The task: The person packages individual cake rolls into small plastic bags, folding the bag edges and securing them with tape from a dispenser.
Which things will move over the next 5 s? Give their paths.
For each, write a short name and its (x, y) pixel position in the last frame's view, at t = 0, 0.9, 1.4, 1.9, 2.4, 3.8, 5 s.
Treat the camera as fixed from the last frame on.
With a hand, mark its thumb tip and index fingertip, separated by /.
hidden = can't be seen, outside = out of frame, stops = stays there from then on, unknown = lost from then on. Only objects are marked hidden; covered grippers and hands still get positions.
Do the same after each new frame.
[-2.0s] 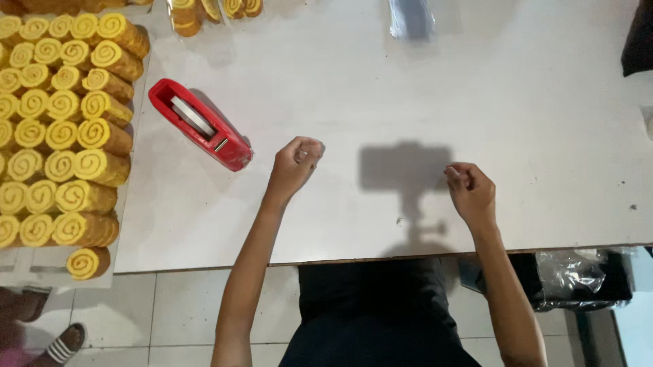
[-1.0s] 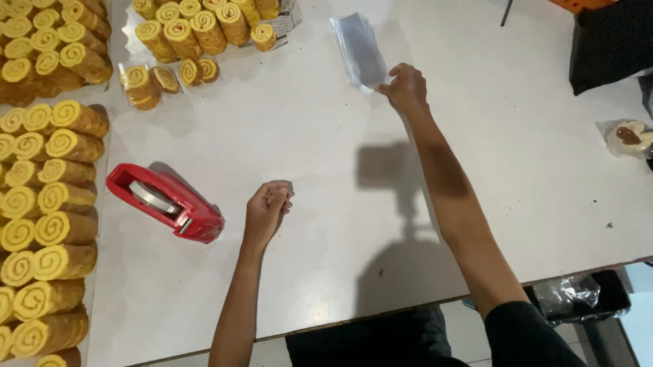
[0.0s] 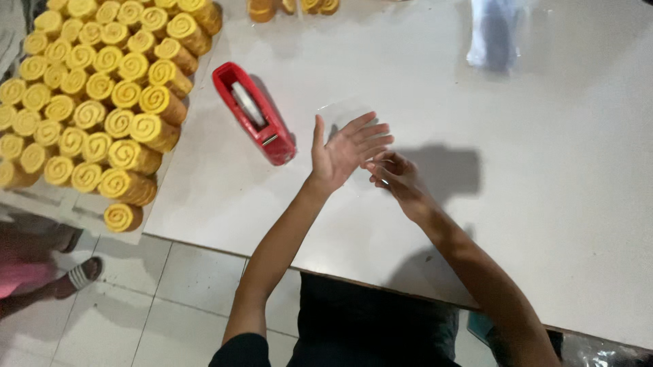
clear plastic wrapper: (349, 133) (275, 194) (182, 310) (144, 314) (143, 309) (409, 188) (403, 168)
yellow cake roll slice: (119, 217) (119, 217) (119, 217) (117, 239) (117, 243) (417, 180) (405, 176)
left hand: (312, 115)/(373, 112) (238, 158)/(299, 155) (133, 304)/(188, 269) (92, 322)/(140, 283) (86, 318)/(138, 278) (392, 128)/(441, 154) (380, 129)/(438, 156)
right hand: (370, 164)/(374, 160) (357, 166)/(350, 174) (158, 256)/(153, 237) (118, 256)/(104, 232) (121, 257)/(97, 235) (419, 195)/(414, 157) (411, 217)/(409, 215)

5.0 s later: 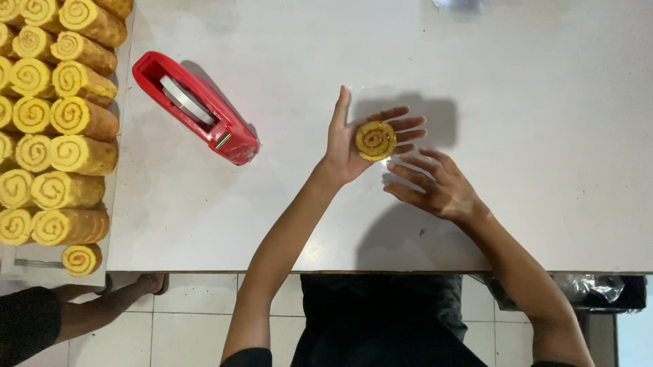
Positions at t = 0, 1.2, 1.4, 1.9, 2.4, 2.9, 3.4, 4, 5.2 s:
clear plastic wrapper: (371, 131) (380, 132) (383, 134) (387, 136) (392, 132) (399, 133) (384, 133) (384, 131) (352, 153)
yellow cake roll slice: (375, 140) (382, 150) (384, 152) (388, 141) (393, 134) (399, 133) (388, 133) (386, 132) (349, 155)
left hand: (339, 88)/(410, 111) (352, 96)/(402, 105) (354, 98)/(399, 109) (348, 95)/(396, 122) (395, 133)/(405, 123) (399, 128)/(403, 118) (383, 134)/(389, 115) (360, 116)/(383, 108) (348, 154)/(344, 134)
right hand: (387, 185)/(385, 184) (387, 148)/(415, 119) (390, 151)/(415, 104) (395, 145)/(421, 91) (402, 137)/(417, 90) (414, 101)/(409, 85) (397, 140)/(387, 134) (389, 150)/(386, 136) (376, 115)/(370, 106)

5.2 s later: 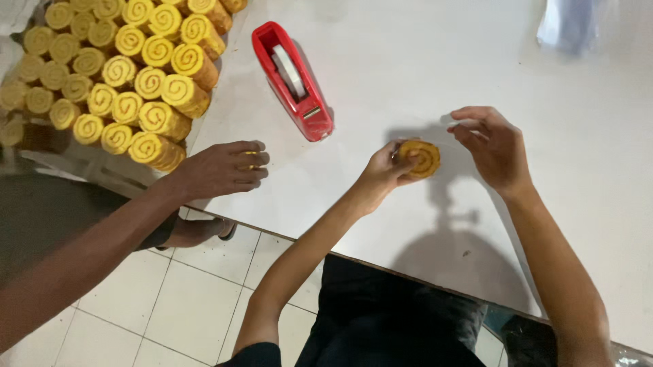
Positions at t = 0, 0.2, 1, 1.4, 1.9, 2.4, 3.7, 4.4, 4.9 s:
clear plastic wrapper: (419, 159) (377, 173) (330, 173) (329, 171) (320, 178) (315, 178) (380, 167) (379, 165) (374, 163)
yellow cake roll slice: (419, 159) (376, 173) (329, 173) (328, 172) (319, 178) (314, 180) (379, 169) (378, 166) (374, 165)
piece of clear tape: hidden hidden hidden (313, 107) (323, 132) (328, 138) (397, 189) (386, 184) (382, 186)
left hand: (417, 159)/(416, 140) (375, 174)/(374, 153) (325, 174)/(325, 155) (324, 173)/(323, 153) (316, 180)/(315, 158) (312, 180)/(311, 161) (376, 171)/(372, 150) (379, 171)/(373, 148) (372, 171)/(366, 150)
right hand: (457, 129)/(454, 119) (385, 100)/(383, 102) (308, 106)/(313, 110) (315, 106)/(316, 112) (321, 124)/(324, 133) (325, 127)/(330, 137) (398, 199)/(398, 198) (386, 189)/(384, 192) (383, 191)/(380, 195)

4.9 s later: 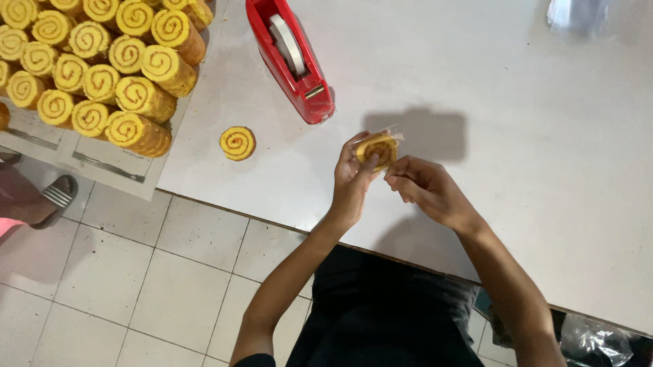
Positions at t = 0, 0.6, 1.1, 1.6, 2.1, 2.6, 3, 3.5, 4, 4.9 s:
clear plastic wrapper: (377, 148) (380, 150) (380, 147) (380, 145) (385, 146) (391, 149) (391, 145) (398, 153) (416, 161) (436, 146)
yellow cake roll slice: (377, 150) (378, 152) (378, 148) (378, 147) (384, 149) (389, 151) (389, 148) (397, 154) (412, 161) (436, 146)
left hand: (375, 156)/(368, 133) (375, 155)/(368, 134) (375, 155)/(367, 132) (377, 155)/(366, 129) (383, 155)/(369, 128) (387, 157)/(372, 132) (387, 155)/(374, 132) (400, 156)/(386, 130) (414, 165)/(405, 136) (436, 152)/(430, 120)
right hand: (388, 177)/(384, 181) (391, 177)/(388, 176) (383, 158)/(384, 176) (385, 167)/(384, 175) (391, 182)/(390, 173) (392, 184)/(396, 175) (395, 185)/(398, 170) (402, 180)/(414, 163) (415, 179)/(431, 148) (440, 161)/(449, 134)

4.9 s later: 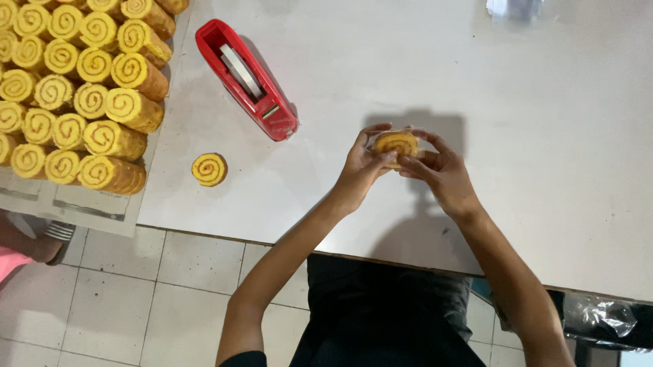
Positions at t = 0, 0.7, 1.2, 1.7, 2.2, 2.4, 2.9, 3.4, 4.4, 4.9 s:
clear plastic wrapper: (396, 147) (400, 130) (379, 77) (361, 83) (350, 71) (339, 53) (320, 31) (325, 29) stops
yellow cake roll slice: (396, 147) (401, 131) (378, 77) (361, 83) (349, 74) (339, 55) (320, 33) stops
left hand: (394, 153)/(387, 123) (397, 139)/(382, 111) (374, 123)/(365, 107) (339, 103)/(354, 91) (337, 98)/(344, 92) (339, 102)/(343, 88) (353, 109)/(359, 105) (358, 113)/(364, 109) (375, 113)/(383, 115) (444, 77)/(454, 83)
right hand: (401, 160)/(408, 133) (412, 126)/(408, 120) (391, 69)/(385, 57) (375, 84)/(374, 72) (356, 65)/(357, 45) (340, 38)/(343, 24) (318, 17)/(317, 9) (350, 1)/outside (516, 31)/(510, 8) (512, 25)/(512, 28)

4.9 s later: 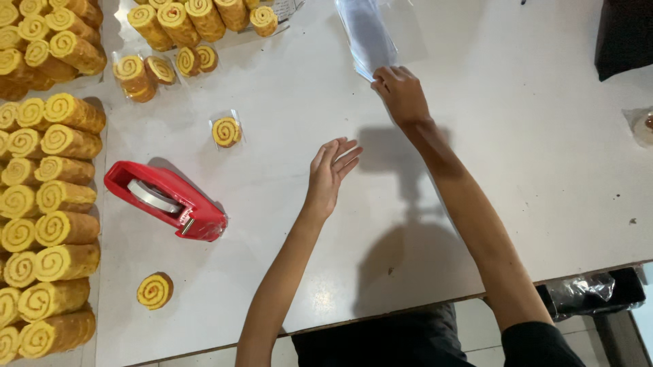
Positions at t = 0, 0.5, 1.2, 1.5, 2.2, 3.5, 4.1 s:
yellow cake roll slice: (155, 291) (155, 291) (155, 291) (155, 291) (155, 291) (156, 285) (171, 285)
clear plastic wrapper: (367, 63) (366, 61) (328, 159) (311, 182) (273, 244) (151, 362) (172, 348)
left hand: (332, 142)/(345, 142) (338, 137)/(352, 136) (308, 137)/(340, 133) (279, 160)/(328, 158) (233, 222)/(292, 216) outside/(156, 327) (117, 356)/(167, 312)
right hand: (377, 79)/(379, 81) (378, 83)/(375, 76) (339, 206)/(326, 201) (325, 236)/(313, 233) (299, 255)/(291, 243) (170, 300)/(136, 281) (170, 292)/(153, 263)

